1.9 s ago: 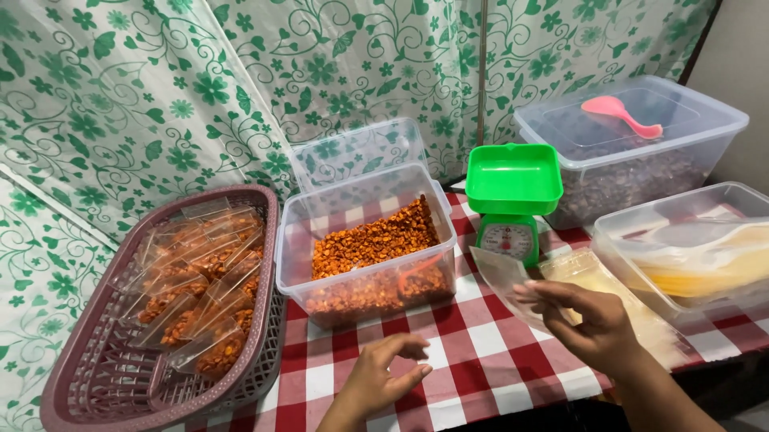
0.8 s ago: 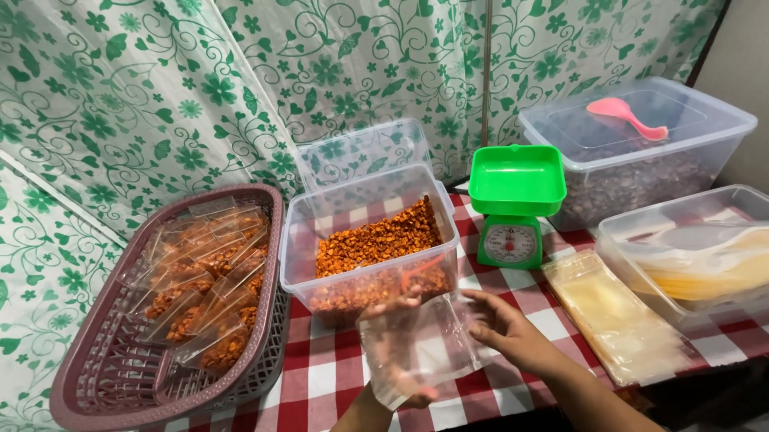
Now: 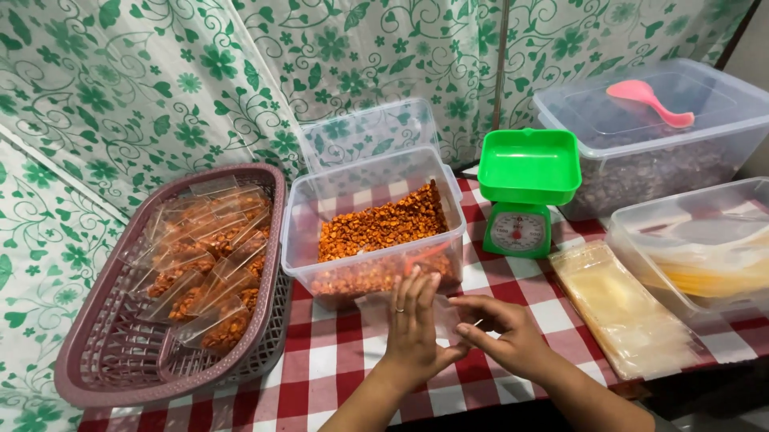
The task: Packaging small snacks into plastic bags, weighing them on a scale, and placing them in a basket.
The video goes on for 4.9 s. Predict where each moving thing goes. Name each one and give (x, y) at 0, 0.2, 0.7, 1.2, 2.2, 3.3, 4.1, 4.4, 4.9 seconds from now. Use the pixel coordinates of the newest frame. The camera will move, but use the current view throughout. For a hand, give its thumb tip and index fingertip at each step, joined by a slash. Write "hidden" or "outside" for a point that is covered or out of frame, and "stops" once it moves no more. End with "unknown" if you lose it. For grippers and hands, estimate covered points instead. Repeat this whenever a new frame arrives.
clear plastic bag: (440, 319) (442, 322) (447, 328) (407, 315) (464, 299) (452, 293) (451, 296) (449, 301) (444, 311)
left hand: (474, 338)/(436, 280) (475, 349)/(439, 289) (475, 342)/(453, 289) (474, 321)/(460, 274) (465, 307)/(465, 282) (407, 308)/(391, 275) (402, 303)/(393, 278) (401, 301)/(393, 286) (394, 300)/(385, 301)
right hand: (461, 329)/(451, 302) (463, 325)/(453, 303) (475, 309)/(469, 292) (478, 309)/(471, 301) (479, 320)/(476, 293) (489, 316)/(486, 286) (489, 320)/(486, 289) (488, 324)/(482, 293) (485, 331)/(476, 298)

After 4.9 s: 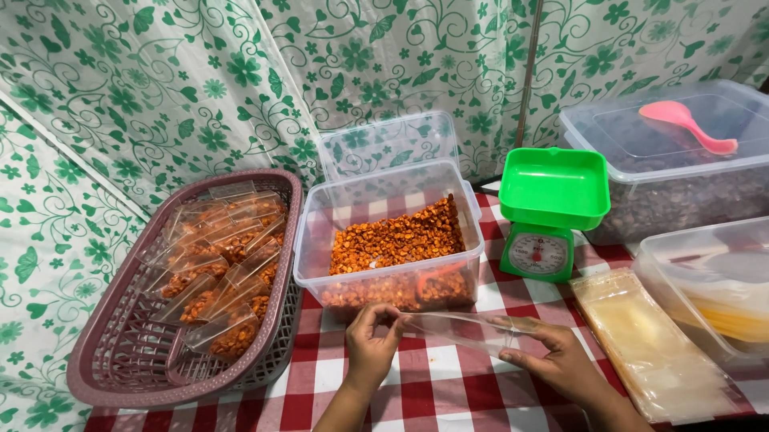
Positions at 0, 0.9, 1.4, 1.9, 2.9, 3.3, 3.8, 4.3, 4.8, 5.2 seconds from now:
clear plastic bag: (459, 332) (463, 333) (469, 327) (474, 332) (464, 341) (474, 340) (473, 353) (467, 340) (461, 330) (450, 330)
left hand: (407, 317)/(398, 317) (411, 319)/(403, 323) (414, 326)/(408, 321) (411, 329)/(406, 334) (401, 333)/(398, 337) (399, 338)/(409, 325) (413, 343)/(411, 339) (398, 329)/(401, 329) (393, 325)/(397, 305) (389, 322)/(390, 308)
right hand: (501, 356)/(493, 321) (499, 358)/(492, 322) (510, 355)/(506, 313) (519, 358)/(509, 316) (510, 365)/(499, 324) (518, 365)/(506, 325) (521, 369)/(506, 333) (511, 367)/(501, 323) (508, 360)/(498, 320) (492, 361)/(484, 320)

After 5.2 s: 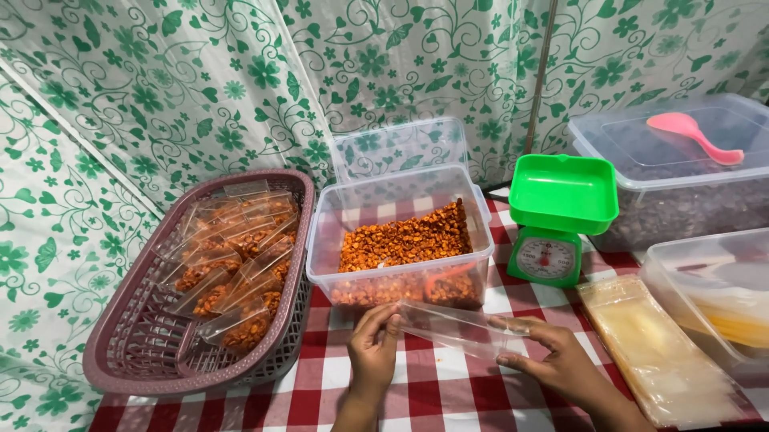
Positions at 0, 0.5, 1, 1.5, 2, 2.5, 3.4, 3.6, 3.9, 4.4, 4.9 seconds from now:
clear plastic bag: (457, 330) (454, 336) (451, 338) (450, 336) (396, 322) (329, 296) (320, 263) (313, 263) (307, 261) stops
orange plastic spoon: (443, 275) (443, 275) (443, 275) (443, 275) (443, 275) hidden hidden hidden (403, 233) (364, 255) (363, 241)
left hand: (397, 320)/(398, 307) (392, 320)/(396, 316) (385, 327)/(390, 322) (451, 368)/(407, 317) (419, 356)/(406, 291) (346, 332)/(338, 258) (340, 281)/(328, 231) (337, 284)/(316, 228) (330, 281)/(311, 230) (320, 274)/(305, 228) (326, 273)/(311, 230)
right hand: (498, 362)/(491, 321) (496, 366)/(488, 325) (495, 368)/(487, 325) (493, 362)/(485, 324) (518, 235)/(508, 221) (459, 259)/(445, 250) (424, 265)/(412, 259) (420, 275)/(423, 274) (401, 239)/(404, 239) (364, 273)/(365, 273) (358, 258)/(375, 258)

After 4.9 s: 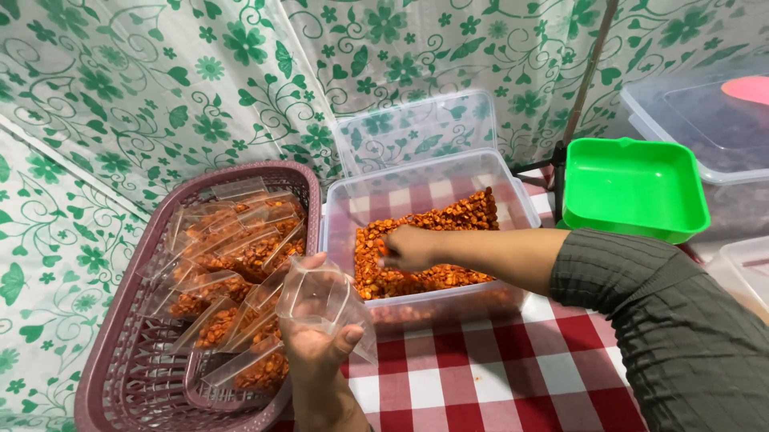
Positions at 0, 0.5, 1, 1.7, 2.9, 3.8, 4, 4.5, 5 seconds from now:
clear plastic bag: (326, 304) (336, 301) (373, 222) (422, 212) (350, 249) (344, 253) (346, 251) (390, 240) (379, 239)
orange plastic spoon: (383, 252) (410, 221) (461, 143) (456, 125) hidden (399, 246) (410, 229) (461, 122) (412, 198)
left hand: (356, 330)/(327, 262) (369, 344)/(320, 249) (418, 233)/(362, 171) (459, 213)/(418, 175) (369, 239)/(328, 224) (367, 240)/(322, 223) (367, 239)/(325, 224) (428, 235)/(375, 203) (430, 233)/(386, 200)
right hand: (376, 265)/(394, 263) (395, 184)/(403, 192) (462, 89)/(464, 96) (444, 98)/(438, 98) (395, 224)/(395, 223) (377, 219)/(388, 216) (386, 194)/(394, 191) (456, 60)/(457, 53) (376, 254)/(365, 250)

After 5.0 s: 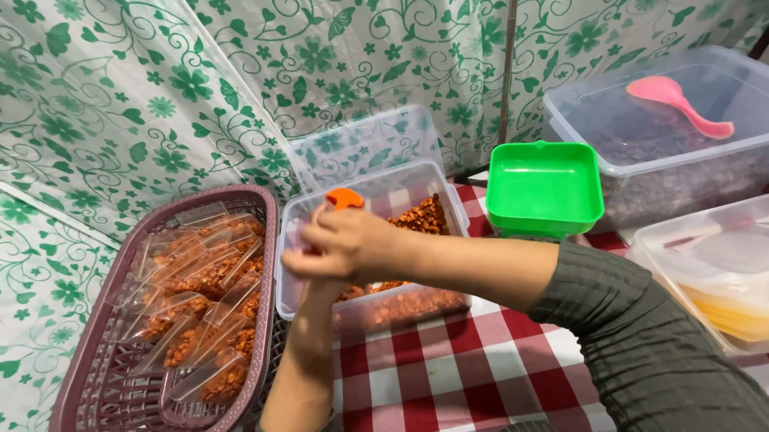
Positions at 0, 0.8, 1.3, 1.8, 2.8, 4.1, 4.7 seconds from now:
clear plastic bag: (323, 246) (311, 247) (310, 251) (308, 250) (332, 247) (299, 251) (306, 252)
orange plastic spoon: (338, 206) (346, 242) (349, 254) (356, 268) (365, 148) hidden (359, 198)
left hand: (368, 236)/(328, 210) (337, 236)/(294, 223) (326, 233)/(286, 221) (325, 238)/(283, 221) (363, 243)/(324, 219) (321, 243)/(279, 231) (332, 246)/(292, 227)
right hand: (300, 258)/(291, 256) (341, 231)/(343, 226) (342, 264)/(345, 260) (339, 257)/(355, 265) (360, 91)/(364, 104) (341, 263)/(351, 260) (347, 152)/(350, 158)

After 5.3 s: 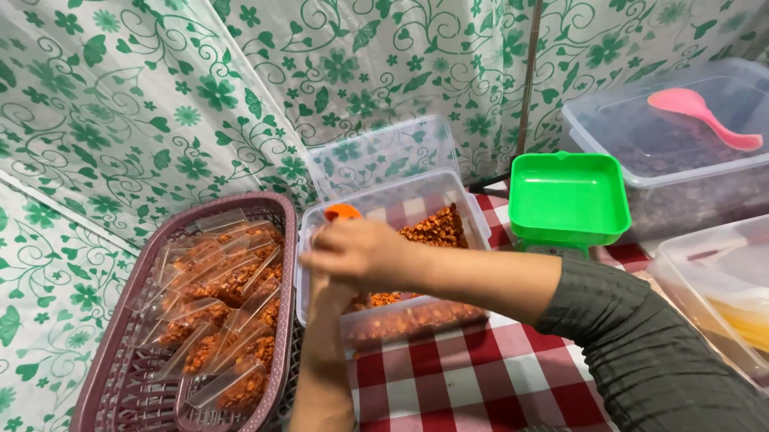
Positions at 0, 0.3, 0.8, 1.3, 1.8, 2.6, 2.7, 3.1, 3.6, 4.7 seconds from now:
clear plastic bag: (320, 253) (318, 246) (317, 258) (316, 259) (315, 260) (328, 271) (343, 285) (385, 311) (414, 326) (500, 307)
orange plastic spoon: (339, 216) (342, 192) (409, 246) (455, 282) (461, 276) hidden hidden hidden hidden hidden
left hand: (369, 262)/(325, 231) (350, 257)/(303, 238) (346, 262)/(302, 246) (345, 259)/(301, 246) (343, 257)/(300, 244) (356, 284)/(292, 237) (369, 296)/(311, 243) (410, 329)/(364, 270) (443, 353)/(400, 287) (543, 330)/(495, 273)
right hand: (312, 266)/(303, 258) (341, 236)/(326, 233) (390, 278)/(400, 279) (443, 279)/(443, 283) (459, 277)/(462, 275) (440, 281)/(471, 279) (434, 285)/(478, 277) (437, 283)/(468, 276) (450, 267)/(462, 273) (519, 386)/(504, 267)

